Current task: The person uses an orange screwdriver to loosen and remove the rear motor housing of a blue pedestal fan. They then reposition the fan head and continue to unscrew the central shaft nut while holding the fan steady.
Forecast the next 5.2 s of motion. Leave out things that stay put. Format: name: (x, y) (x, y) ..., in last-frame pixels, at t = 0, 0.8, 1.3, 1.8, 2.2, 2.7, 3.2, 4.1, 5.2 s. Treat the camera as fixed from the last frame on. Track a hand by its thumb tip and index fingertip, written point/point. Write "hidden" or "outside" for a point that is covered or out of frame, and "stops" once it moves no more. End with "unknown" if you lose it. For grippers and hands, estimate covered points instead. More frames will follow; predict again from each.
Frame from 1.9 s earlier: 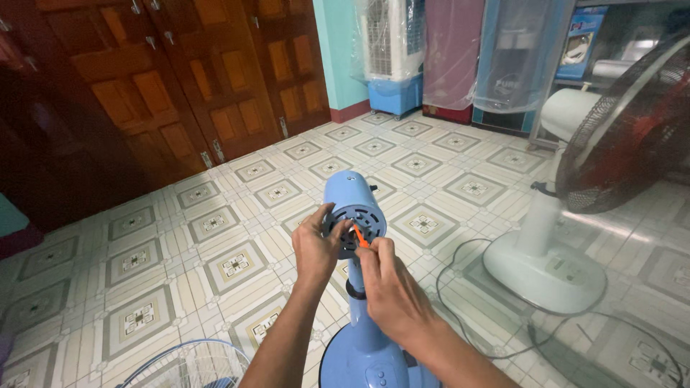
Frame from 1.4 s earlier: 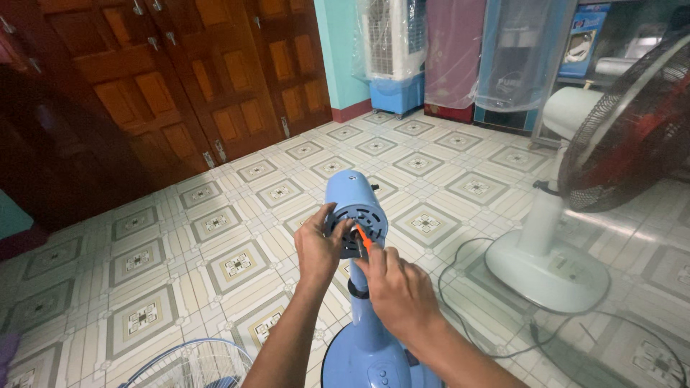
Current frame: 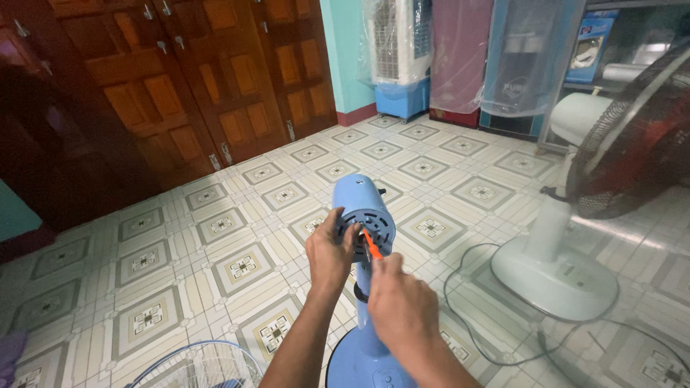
orange screwdriver: (374, 249) (371, 245) (379, 250) (377, 252) (380, 247) (374, 240) (371, 250) (359, 246) (372, 247)
right hand: (379, 265)/(387, 274) (367, 265)/(382, 261) (377, 259)/(388, 262) (374, 252)/(383, 262) (376, 247)/(380, 253) (378, 261)/(383, 239) (362, 261)/(385, 262) (353, 260)/(373, 261) (375, 262)/(389, 255)

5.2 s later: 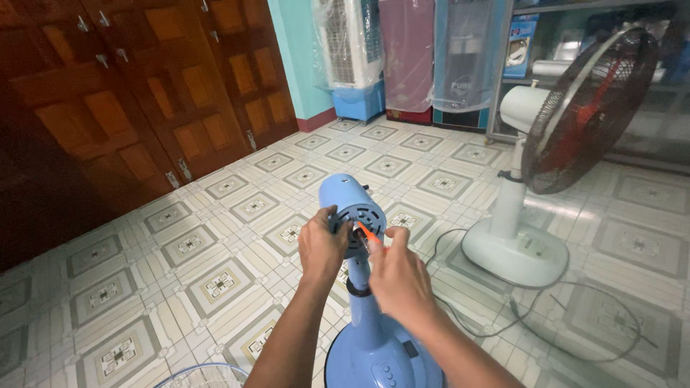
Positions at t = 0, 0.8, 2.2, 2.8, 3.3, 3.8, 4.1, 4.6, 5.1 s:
orange screwdriver: (371, 236) (369, 236) (374, 258) (383, 319) (389, 316) (391, 310) (392, 305) (394, 301) (396, 300)
left hand: (349, 224)/(333, 207) (349, 223)/(333, 207) (328, 260)/(335, 259) (347, 282)/(358, 287) (349, 274)/(359, 288) (348, 271)/(361, 286) (354, 271)/(365, 287) (370, 269)/(372, 290) (370, 259)/(377, 275)
right hand: (375, 249)/(386, 242) (372, 234)/(378, 243) (380, 276)/(383, 262) (384, 330)/(384, 317) (389, 322)/(385, 309) (399, 324)/(386, 307) (405, 319)/(395, 300) (400, 308)/(392, 294) (392, 301)/(384, 263)

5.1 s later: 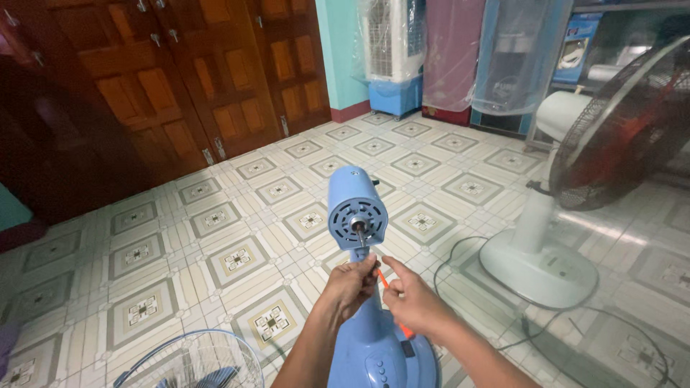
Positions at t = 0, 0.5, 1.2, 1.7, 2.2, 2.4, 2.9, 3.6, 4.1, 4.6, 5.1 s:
orange screwdriver: (390, 296) (390, 278) (391, 256) (395, 251) (393, 249) (392, 250) (387, 247) (383, 248) (386, 251) (385, 247) (381, 248)
left hand: (372, 254)/(377, 270) (366, 245)/(371, 256) (370, 230)/(376, 241) (376, 226)/(377, 237) (375, 226)/(381, 236) stops
right hand: (386, 297)/(384, 259) (385, 276)/(378, 242) (386, 257)/(379, 231) (387, 245)/(381, 224) (385, 240)/(385, 225) (383, 239)/(390, 230) (386, 258)/(396, 250) (384, 256)/(382, 262) (381, 253)/(379, 268) stops

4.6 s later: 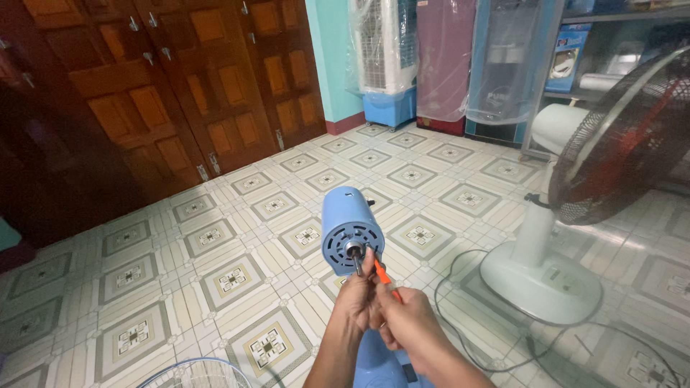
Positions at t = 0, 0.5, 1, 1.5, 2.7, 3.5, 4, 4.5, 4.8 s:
orange screwdriver: (385, 280) (381, 280) (383, 275) (385, 272) (386, 262) (388, 268) (388, 263) (380, 255) (391, 264)
right hand: (383, 281)/(376, 308) (379, 283)/(378, 305) (382, 293)/(390, 283) (388, 291)/(396, 277) (387, 273)/(388, 275) (385, 270)/(383, 270) (388, 272)/(390, 270) (384, 271)/(390, 267) (386, 267)/(389, 266)

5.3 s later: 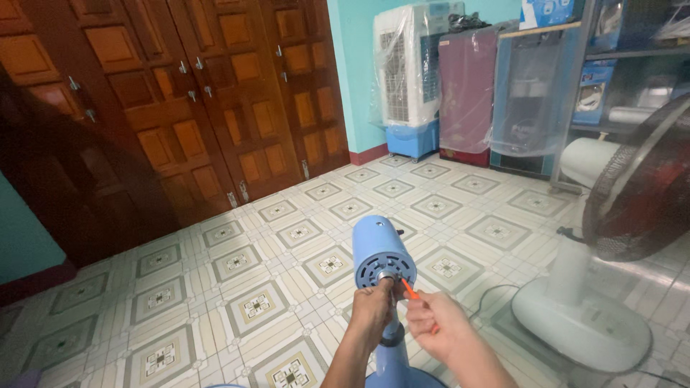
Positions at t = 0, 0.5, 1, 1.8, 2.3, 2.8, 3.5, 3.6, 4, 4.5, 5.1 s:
orange screwdriver: (411, 292) (411, 292) (408, 287) (402, 279) (410, 294) (402, 283) (399, 283) (398, 281) (402, 292) stops
right hand: (412, 288)/(412, 296) (409, 293)/(411, 298) (402, 305)/(408, 299) (411, 309)/(413, 286) (406, 302)/(405, 295) (410, 310)/(411, 289) (408, 313)/(409, 293) (406, 308)/(403, 289) (407, 292)/(403, 292) (406, 294)/(403, 291) (407, 290)/(396, 291)

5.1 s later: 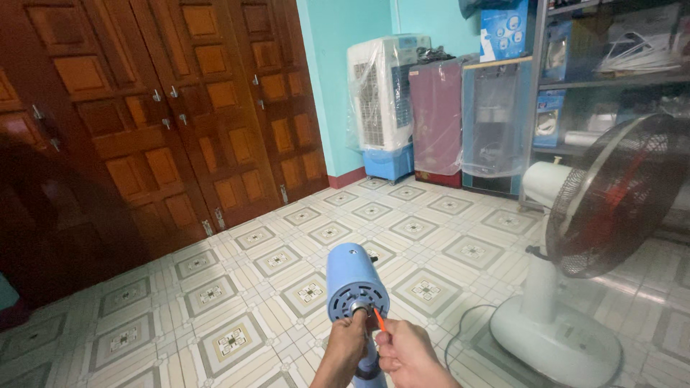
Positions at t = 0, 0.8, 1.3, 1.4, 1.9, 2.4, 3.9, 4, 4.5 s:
orange screwdriver: (381, 321) (382, 338) (373, 368) (374, 369) (369, 372) (354, 355) (355, 333) stops
left hand: (362, 311)/(370, 330) (355, 336)/(372, 348) (352, 346)/(364, 339) (350, 342)/(361, 337) (355, 350)/(364, 351) (341, 337)/(354, 342) (345, 321)/(347, 323) (346, 322)/(346, 324) (345, 322)/(338, 330)
right hand: (387, 324)/(376, 324) (388, 348)/(380, 341) (372, 369)/(373, 361) (371, 371)/(373, 365) (366, 374)/(370, 366) (361, 376)/(357, 354) (356, 370)/(358, 328) stops

